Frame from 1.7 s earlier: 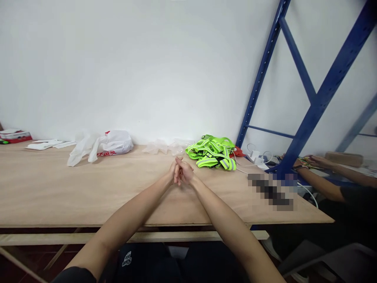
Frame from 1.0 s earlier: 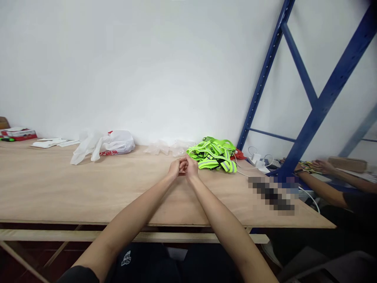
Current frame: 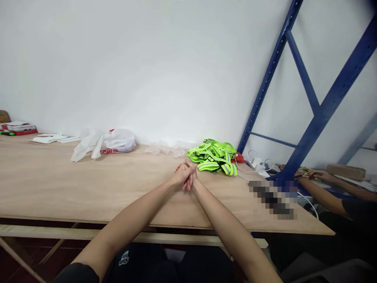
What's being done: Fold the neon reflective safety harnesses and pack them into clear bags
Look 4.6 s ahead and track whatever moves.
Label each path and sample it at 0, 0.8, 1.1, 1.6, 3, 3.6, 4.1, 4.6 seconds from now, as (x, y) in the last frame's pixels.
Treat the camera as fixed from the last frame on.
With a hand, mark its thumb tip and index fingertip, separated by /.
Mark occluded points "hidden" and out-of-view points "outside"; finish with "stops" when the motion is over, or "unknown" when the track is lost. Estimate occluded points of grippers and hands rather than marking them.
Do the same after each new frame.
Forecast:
left hand: (196, 163)/(192, 180) (196, 170)/(197, 178) (185, 169)/(185, 168) (183, 171)/(183, 175) (191, 168)/(189, 160) (183, 171)/(184, 170) (183, 172)/(186, 173) (184, 171)/(187, 170)

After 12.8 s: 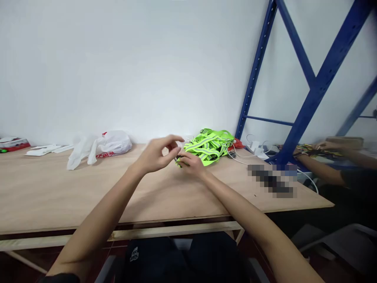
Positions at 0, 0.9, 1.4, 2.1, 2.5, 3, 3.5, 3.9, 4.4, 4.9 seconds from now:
neon green reflective safety harness: (199, 152) (169, 160) (168, 161) (168, 161) (178, 169) (178, 170) (178, 169) (178, 168) stops
left hand: (177, 155)/(181, 145) (122, 136)/(125, 137) (119, 142)/(116, 143) unknown
right hand: (180, 161)/(178, 162) (205, 152)/(204, 152) (208, 158)/(211, 156) (217, 146)/(215, 143) (205, 155)/(204, 161) (192, 161)/(195, 164) (186, 162)/(193, 164) (194, 180)/(197, 178) (204, 159)/(205, 158) (207, 162)/(209, 161)

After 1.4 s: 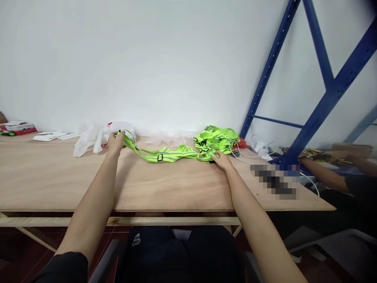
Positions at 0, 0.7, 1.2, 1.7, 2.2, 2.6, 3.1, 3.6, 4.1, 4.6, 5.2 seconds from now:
neon green reflective safety harness: (172, 155) (172, 155) (181, 163) (181, 164) (181, 163) (182, 162) (182, 160) (182, 159) (181, 157) (181, 159) (184, 153)
right hand: (211, 155)/(214, 153) (222, 142)/(220, 139) (209, 151)/(208, 157) (196, 156)/(198, 160) (191, 157)/(197, 159) (198, 175)/(201, 172) (209, 154)/(210, 154) (212, 158)/(214, 157) (206, 155)/(208, 153) (208, 154)/(209, 148) (231, 131)/(226, 128)

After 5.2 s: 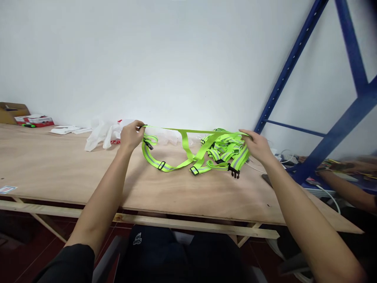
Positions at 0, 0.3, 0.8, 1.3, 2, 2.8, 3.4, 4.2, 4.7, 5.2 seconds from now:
neon green reflective safety harness: (192, 156) (197, 145) (193, 170) (191, 172) stops
left hand: (144, 128)/(145, 126) (134, 108)/(131, 103) (140, 118)/(141, 117) (159, 143)/(154, 146) (156, 162)/(155, 154) (151, 140)/(154, 144) (150, 146)/(150, 149) (129, 142)/(133, 144) unknown
right hand: (243, 136)/(238, 132) (257, 114)/(253, 115) (238, 130)/(244, 137) (214, 154)/(215, 154) (204, 158)/(202, 156) (214, 158)/(212, 160) (213, 160)/(212, 162) (216, 161)/(213, 162) (221, 152)/(220, 155) (236, 192)/(222, 189)

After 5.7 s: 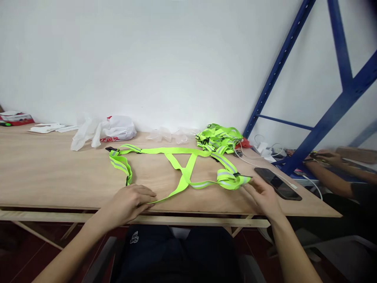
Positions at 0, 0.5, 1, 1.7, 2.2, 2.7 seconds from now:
neon green reflective safety harness: (185, 171) (186, 178) (182, 177) stops
left hand: (154, 204)/(159, 205) (137, 194)/(144, 191) (127, 197)/(134, 191) (117, 189)/(126, 175) (107, 181)/(109, 175) (145, 197)/(158, 180)
right hand: (241, 183)/(238, 181) (246, 187)/(238, 184) (221, 190)/(211, 181) (211, 193)/(205, 184) (225, 190)/(220, 191) (218, 197)/(213, 189)

